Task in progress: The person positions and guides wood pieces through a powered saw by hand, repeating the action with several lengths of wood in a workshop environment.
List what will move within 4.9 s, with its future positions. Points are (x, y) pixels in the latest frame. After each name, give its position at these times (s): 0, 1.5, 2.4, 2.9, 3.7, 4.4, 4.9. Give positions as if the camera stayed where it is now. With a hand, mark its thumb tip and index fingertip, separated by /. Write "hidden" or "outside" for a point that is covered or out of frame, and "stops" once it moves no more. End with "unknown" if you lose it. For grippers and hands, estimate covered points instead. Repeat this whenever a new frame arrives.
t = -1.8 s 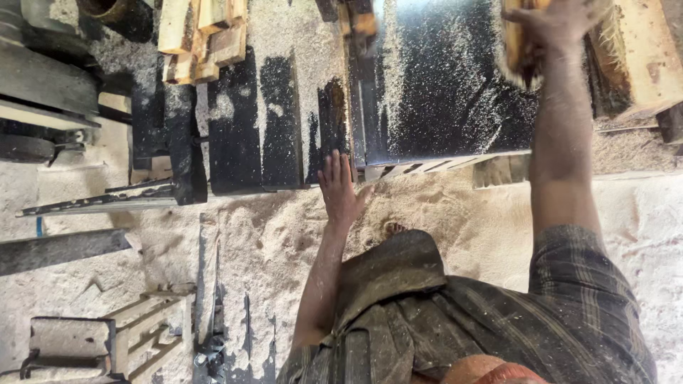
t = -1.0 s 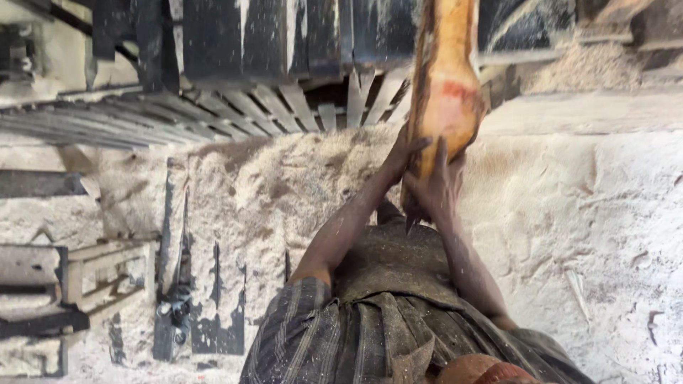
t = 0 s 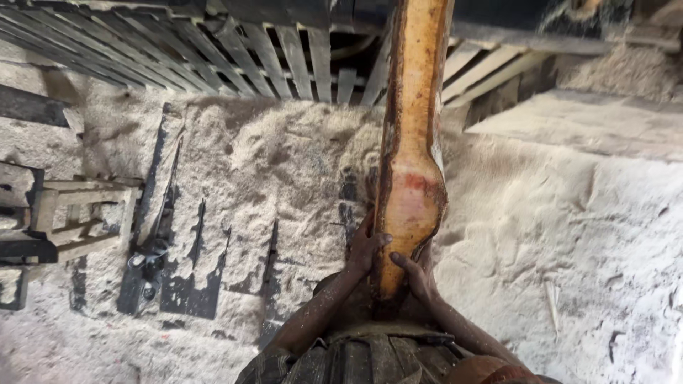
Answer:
knobby orange log with red mark: (414, 144) (442, 91) (458, 8) outside outside outside outside
left hand: (387, 237)/(383, 204) (407, 202)/(403, 175) (415, 143)/(412, 123) (427, 96)/(408, 75) (424, 188)/(394, 131) (423, 135)/(391, 69) (417, 90)/(397, 13)
right hand: (394, 254)/(414, 223) (414, 223)/(431, 194) (423, 164)/(440, 138) (434, 116)/(452, 93) (427, 147)/(459, 116) (428, 86)/(459, 55) (438, 23)/outside

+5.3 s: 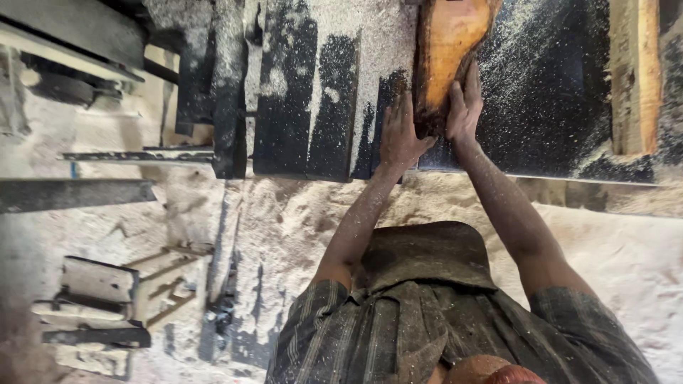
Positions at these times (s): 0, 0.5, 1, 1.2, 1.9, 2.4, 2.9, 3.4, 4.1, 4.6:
knobby orange log with red mark: (450, 48) (448, 24) (466, 50) (476, 65) (547, 168) stops
thin narrow wooden plank: (634, 77) (634, 77) (553, 95) (484, 147) (390, 192) (407, 169) (404, 124) (404, 100) (403, 104) (414, 74)
left hand: (440, 143)/(406, 93) (437, 127)/(407, 83) (446, 146)/(416, 110) (461, 235)/(441, 196) (399, 304)/(393, 277) (406, 309)/(393, 268) (406, 253)/(395, 217) (405, 206)/(403, 176) (389, 220)/(380, 192) (405, 180)/(391, 145)
right hand: (457, 83)/(477, 58) (483, 7)/outside (538, 108)/(572, 87) (460, 181)/(488, 168) (369, 273)/(404, 224) (383, 273)/(421, 223) (378, 213)/(416, 168) (376, 153)/(418, 114) (388, 213)/(404, 187) (399, 162)/(415, 135)

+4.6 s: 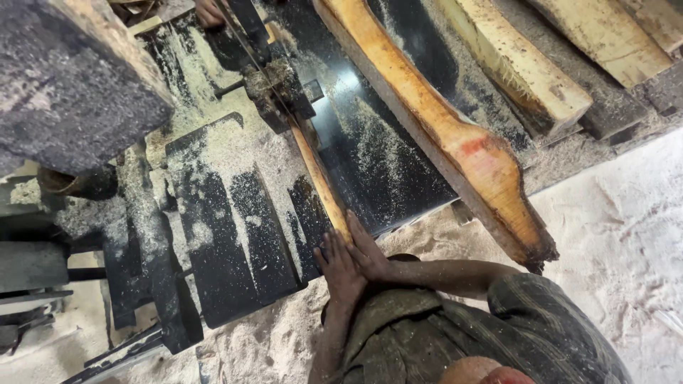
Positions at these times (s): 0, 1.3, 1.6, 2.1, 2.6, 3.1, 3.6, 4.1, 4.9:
knobby orange log with red mark: (443, 123) (379, 155) (402, 241) (378, 283) (369, 262) (363, 248) (351, 223) (343, 205) (342, 209)
thin narrow wooden plank: (318, 176) (283, 127) hidden hidden hidden hidden hidden hidden hidden
left hand: (365, 254)/(337, 232) (419, 258)/(405, 242) (418, 325)/(407, 296) outside/(407, 359) outside/(403, 352) (410, 383)/(401, 345) (394, 340)/(388, 312) (377, 308)/(377, 288) (411, 333)/(356, 301)
right hand: (349, 243)/(352, 214) (367, 190)/(392, 146) (391, 244)/(406, 190) (382, 317)/(385, 249) (376, 301)/(387, 237) (376, 295)/(386, 235) (381, 280)/(392, 234) (387, 283)/(402, 247) (376, 298)/(392, 257)

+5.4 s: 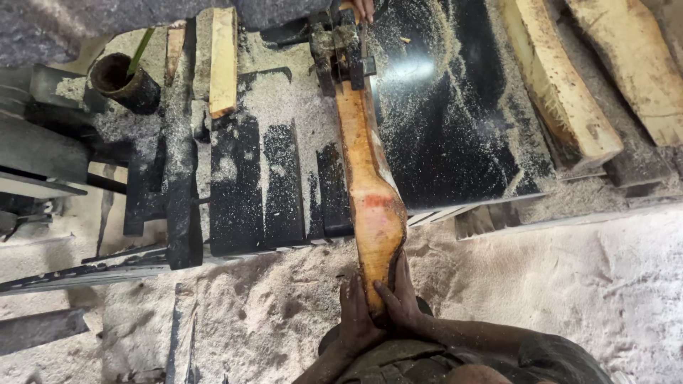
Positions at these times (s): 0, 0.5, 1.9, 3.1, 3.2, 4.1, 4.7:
knobby orange log with red mark: (368, 181) (373, 182) hidden hidden hidden (439, 144) (439, 144)
pale yellow speckled timber beam: (557, 83) (557, 83) hidden (340, 319) (339, 316) (349, 264) (345, 208)
left hand: (395, 320)/(358, 280) (397, 299)/(359, 253) (511, 152)/(494, 112) outside/(382, 373) outside/(380, 366) (388, 366)/(356, 327) (371, 289)/(344, 263)
right hand: (377, 281)/(400, 247) (378, 258)/(402, 223) (309, 180)/(305, 143) (374, 374)/(396, 324) (374, 365)/(395, 316) (386, 342)/(407, 303) (371, 272)/(389, 241)

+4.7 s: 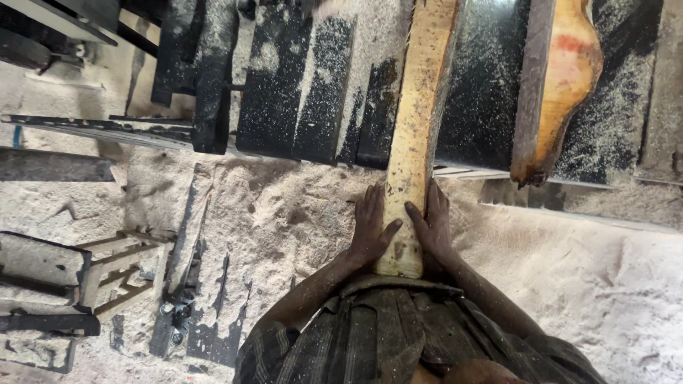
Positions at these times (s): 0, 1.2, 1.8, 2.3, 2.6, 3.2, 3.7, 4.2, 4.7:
knobby orange log with red mark: (555, 85) (555, 85) (555, 85) (535, 77) (528, 74) (424, 184) (387, 207) (397, 206) (405, 200)
pale yellow speckled timber beam: (419, 133) (427, 112) (427, 87) (418, 47) (553, 94) stops
left hand: (401, 221)/(379, 188) (395, 228)/(387, 207) (403, 177)/(392, 152) (395, 101)/(368, 68) (395, 138)/(364, 99) (398, 277)/(397, 249) (377, 317)/(378, 281) (383, 319)/(382, 283) (391, 318)/(387, 279)
right hand: (407, 205)/(434, 180) (414, 208)/(442, 184) (421, 147)/(449, 122) (515, 43)/outside (516, 38)/outside (406, 222)/(449, 190) (382, 257)/(416, 220) (392, 257)/(428, 220) (395, 259)/(435, 221)

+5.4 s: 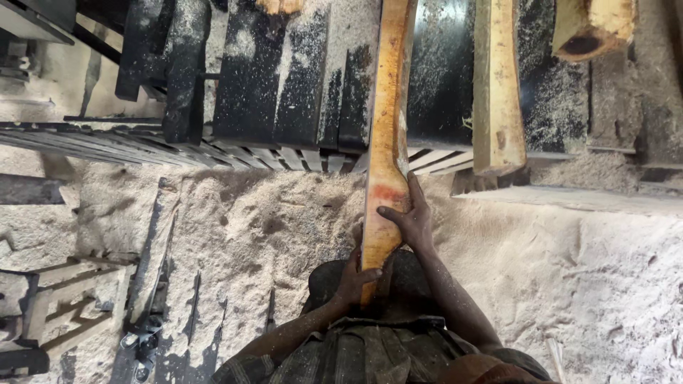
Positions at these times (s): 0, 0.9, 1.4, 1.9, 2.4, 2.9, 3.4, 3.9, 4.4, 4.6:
knobby orange log with red mark: (388, 149) (392, 121) (392, 110) (399, 96) (397, 66) (381, 46) hidden hidden hidden hidden
pale yellow speckled timber beam: (498, 85) (498, 85) (498, 85) (498, 85) (498, 85) (474, 88) (430, 129) (365, 208) (365, 184) (370, 176)
left hand: (378, 272)/(368, 242) (386, 246)/(363, 205) (387, 245)/(356, 184) (385, 224)/(357, 163) (390, 166)/(357, 114) (381, 93)/(349, 53) (409, 168)/(393, 155) (362, 317)/(360, 294) (363, 290)/(358, 268) (363, 297)/(362, 266)
right hand: (381, 209)/(413, 173) (388, 193)/(425, 155) (381, 208)/(414, 158) (377, 188)/(415, 141) (380, 132)/(416, 87) (456, 97)/(511, 68) (404, 151)/(445, 136) (346, 283)/(390, 237) (344, 259)/(386, 210) (347, 261)/(389, 215)

